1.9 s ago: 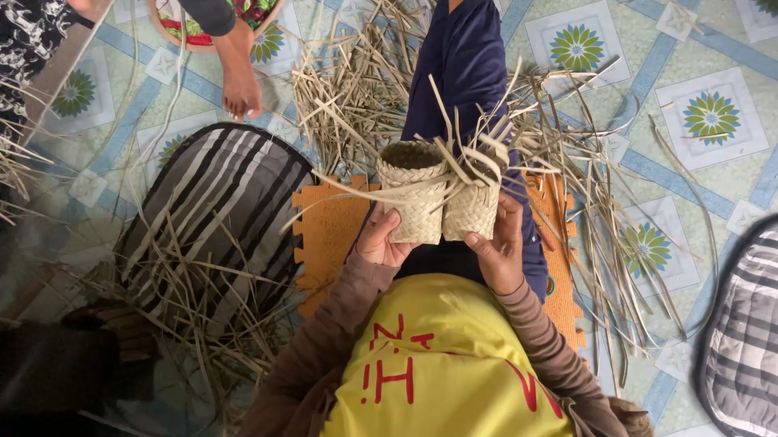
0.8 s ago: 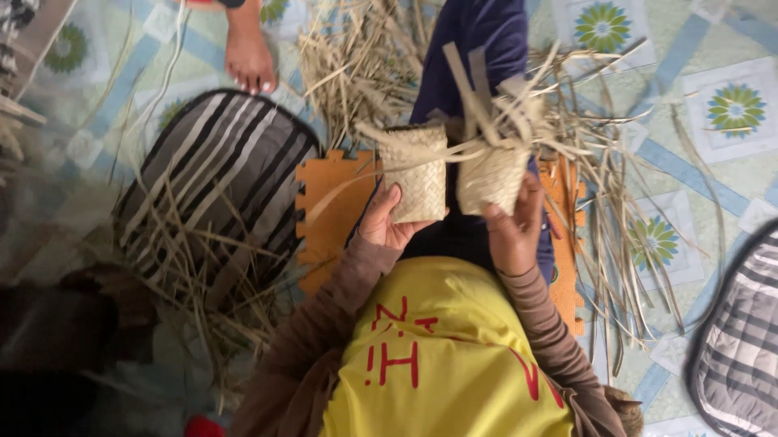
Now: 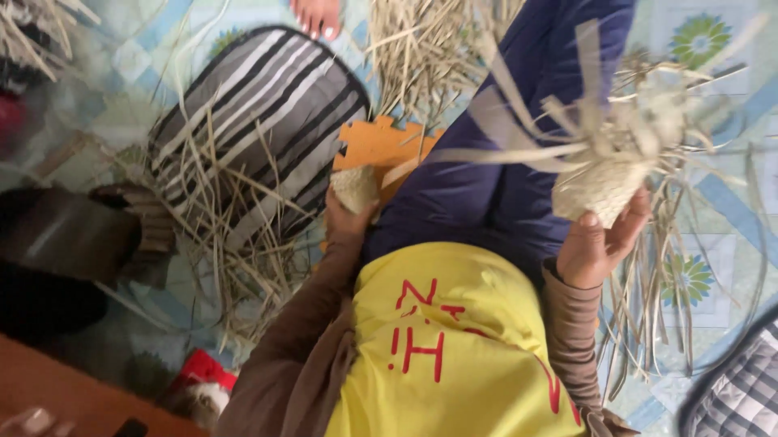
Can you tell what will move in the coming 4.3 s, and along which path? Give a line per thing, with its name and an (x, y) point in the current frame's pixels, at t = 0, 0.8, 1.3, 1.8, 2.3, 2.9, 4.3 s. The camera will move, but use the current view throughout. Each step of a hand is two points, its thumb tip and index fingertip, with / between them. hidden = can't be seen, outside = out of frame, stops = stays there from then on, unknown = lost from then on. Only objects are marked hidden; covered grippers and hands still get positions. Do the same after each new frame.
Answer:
unfinished woven basket with loose strands: (604, 180) (565, 199) (562, 208) (564, 212) (576, 209) (583, 214) (544, 213)
left hand: (375, 205)/(331, 184) (531, 170)/(540, 164) (540, 197)/(533, 201) (536, 210)/(537, 203) (532, 210)/(542, 206) (538, 218)/(533, 214) (526, 210)/(519, 206)
right hand: (587, 215)/(636, 182) (547, 224)/(594, 199) (553, 231)/(583, 213) (545, 215)/(570, 197) (545, 218)/(552, 214) (560, 246)/(551, 223) (552, 245)/(563, 250)

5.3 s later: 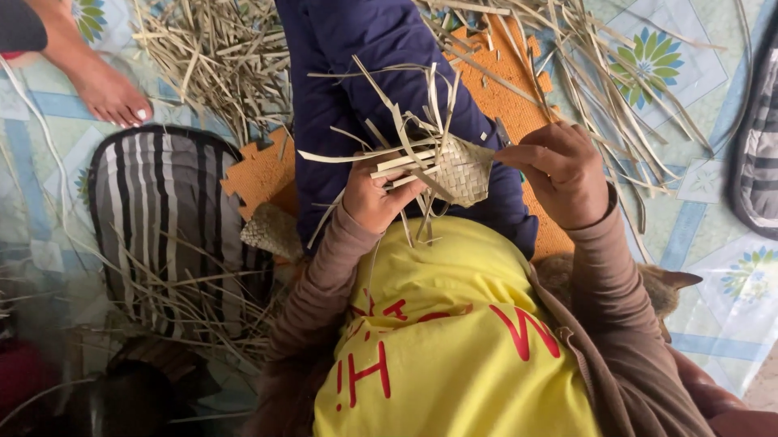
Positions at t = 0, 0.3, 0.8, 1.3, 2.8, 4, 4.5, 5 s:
unfinished woven basket with loose strands: (456, 170) (450, 172) (447, 171) (443, 170) (436, 176) (431, 177) (437, 176) (436, 181)
left hand: (430, 180)/(425, 178) (429, 184)/(425, 177) (432, 185)/(423, 178) (445, 199)/(426, 180) (447, 189)/(433, 174) (455, 183)/(436, 182) (443, 183)/(427, 166) (447, 182)/(432, 166)
right hand: (507, 152)/(499, 153) (511, 153)/(503, 154) (523, 143)/(510, 151) (507, 152)/(500, 153) (506, 150)/(490, 161) (494, 156)/(478, 162) (502, 153)/(483, 157) (494, 154)/(481, 158)

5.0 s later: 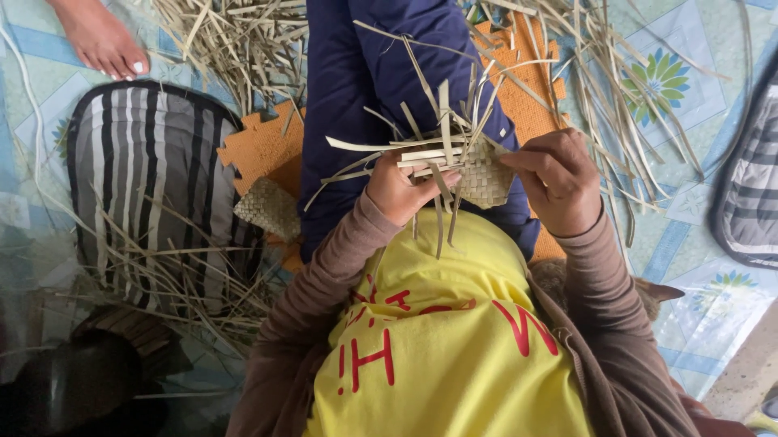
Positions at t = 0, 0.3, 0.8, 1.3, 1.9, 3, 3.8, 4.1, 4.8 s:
unfinished woven basket with loose strands: (478, 171) (474, 177) (454, 200) (471, 220) stops
long dried leaf strip: hidden hidden hidden hidden hidden outside (395, 45) (378, 59) outside
left hand: (460, 176)/(445, 159) (460, 178)/(447, 159) (450, 169)/(452, 151) (348, 125)/(354, 102) (288, 6)/outside outside (333, 43)/(338, 49) (374, 39)/(381, 72) outside/(292, 21)
right hand: (513, 152)/(500, 155) (511, 155)/(492, 153) (508, 171)/(497, 156) (514, 189)/(508, 159) (532, 160)/(538, 146) (565, 125)/(570, 105) (506, 41)/(499, 28) (410, 90)/(415, 37) outside/(564, 5)

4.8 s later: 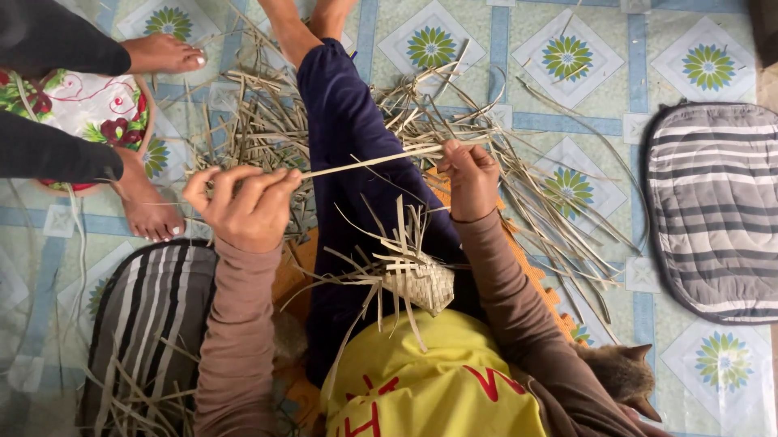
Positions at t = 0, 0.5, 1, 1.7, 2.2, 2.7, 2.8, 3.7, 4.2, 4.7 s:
green-handled scissors: hidden hidden hidden hidden hidden hidden hidden (487, 257) (485, 247) (486, 193)
long dried leaf strip: (362, 163) (280, 107) (339, 116) (319, 119) (320, 135) (310, 93) (327, 96) (301, 101) (450, 134) (451, 149)
left hand: (297, 159)/(294, 178) (326, 153)/(327, 145) (372, 154)/(367, 142) (319, 104)/(320, 96) (257, 70)/(259, 65) (214, 84)/(225, 55) (268, 85)/(286, 49) (286, 151)/(293, 142) (412, 147)/(410, 150) (408, 162)/(402, 164)
right hand: (451, 141)/(451, 157) (434, 142)/(437, 148) (377, 165)/(376, 154) (364, 202)/(370, 209) (409, 230)/(414, 232) (470, 223)/(470, 224) (456, 217)/(459, 217) (505, 262)/(503, 255) (490, 262)/(488, 247) (485, 212)/(480, 179)

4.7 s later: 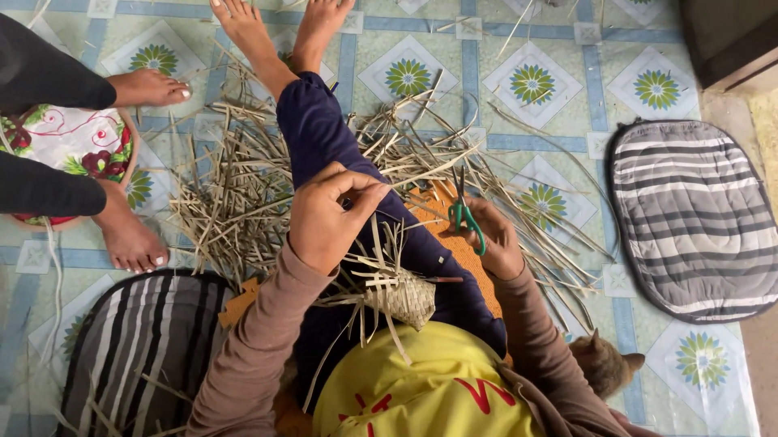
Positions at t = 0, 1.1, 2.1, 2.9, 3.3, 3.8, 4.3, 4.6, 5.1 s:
green-handled scissors: (463, 212) (467, 265) stops
long dried leaf strip: (425, 172) (452, 208) (429, 244) (427, 226) (440, 253) (417, 238) (421, 226) (380, 254) (357, 214)
left hand: (384, 186)/(379, 189) (410, 229)/(410, 229) (420, 249)/(416, 256) (337, 298)/(335, 302) (378, 297)/(380, 303) (395, 272)/(399, 284) (360, 310)/(370, 312) (373, 330)/(361, 311) (385, 306)/(383, 294)
right hand: (463, 231)/(456, 199) (470, 255)/(481, 243) (434, 251)/(429, 233) (515, 162)/(498, 172) (437, 254)/(453, 270) (434, 199)/(434, 192) (533, 122)/(525, 126) (482, 217)/(466, 229) (404, 296)/(409, 294)

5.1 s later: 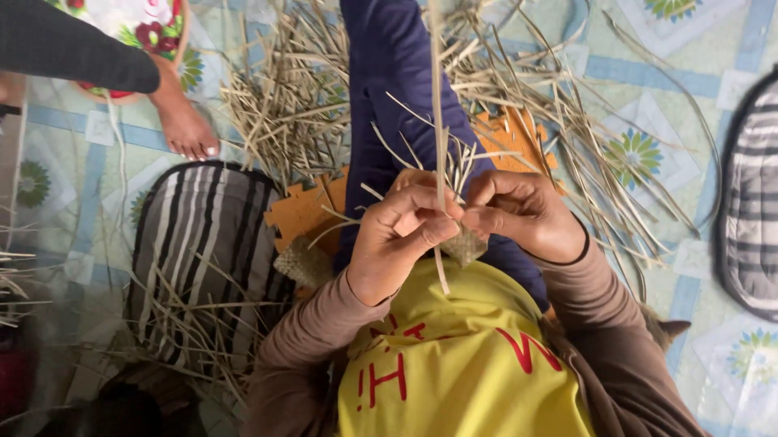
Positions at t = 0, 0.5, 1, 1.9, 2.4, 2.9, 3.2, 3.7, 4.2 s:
unfinished woven basket with loose strands: (462, 242) (462, 242) (462, 242) (458, 215) (454, 206) (451, 205) (451, 203) (455, 210) (458, 208)
long dried leaf strip: (438, 115) (329, 147) (404, 148) (437, 184) (434, 226) (335, 234) (321, 230) (324, 227) (332, 229)
left hand: (453, 230)/(455, 216) (342, 150)/(328, 127) (296, 141)/(289, 123) (431, 176)/(427, 176) (426, 221)/(430, 209) (436, 231)/(448, 231) (431, 212)/(431, 204) (432, 211)/(429, 207) (434, 205)/(432, 203)
right hand: (470, 221)/(477, 221) (479, 193)/(476, 197) (537, 170)/(535, 165) (477, 210)/(473, 187) (451, 245)/(438, 230) (451, 245)/(442, 236) (455, 242)/(438, 236) (469, 200)/(463, 187) (474, 211)/(484, 200)

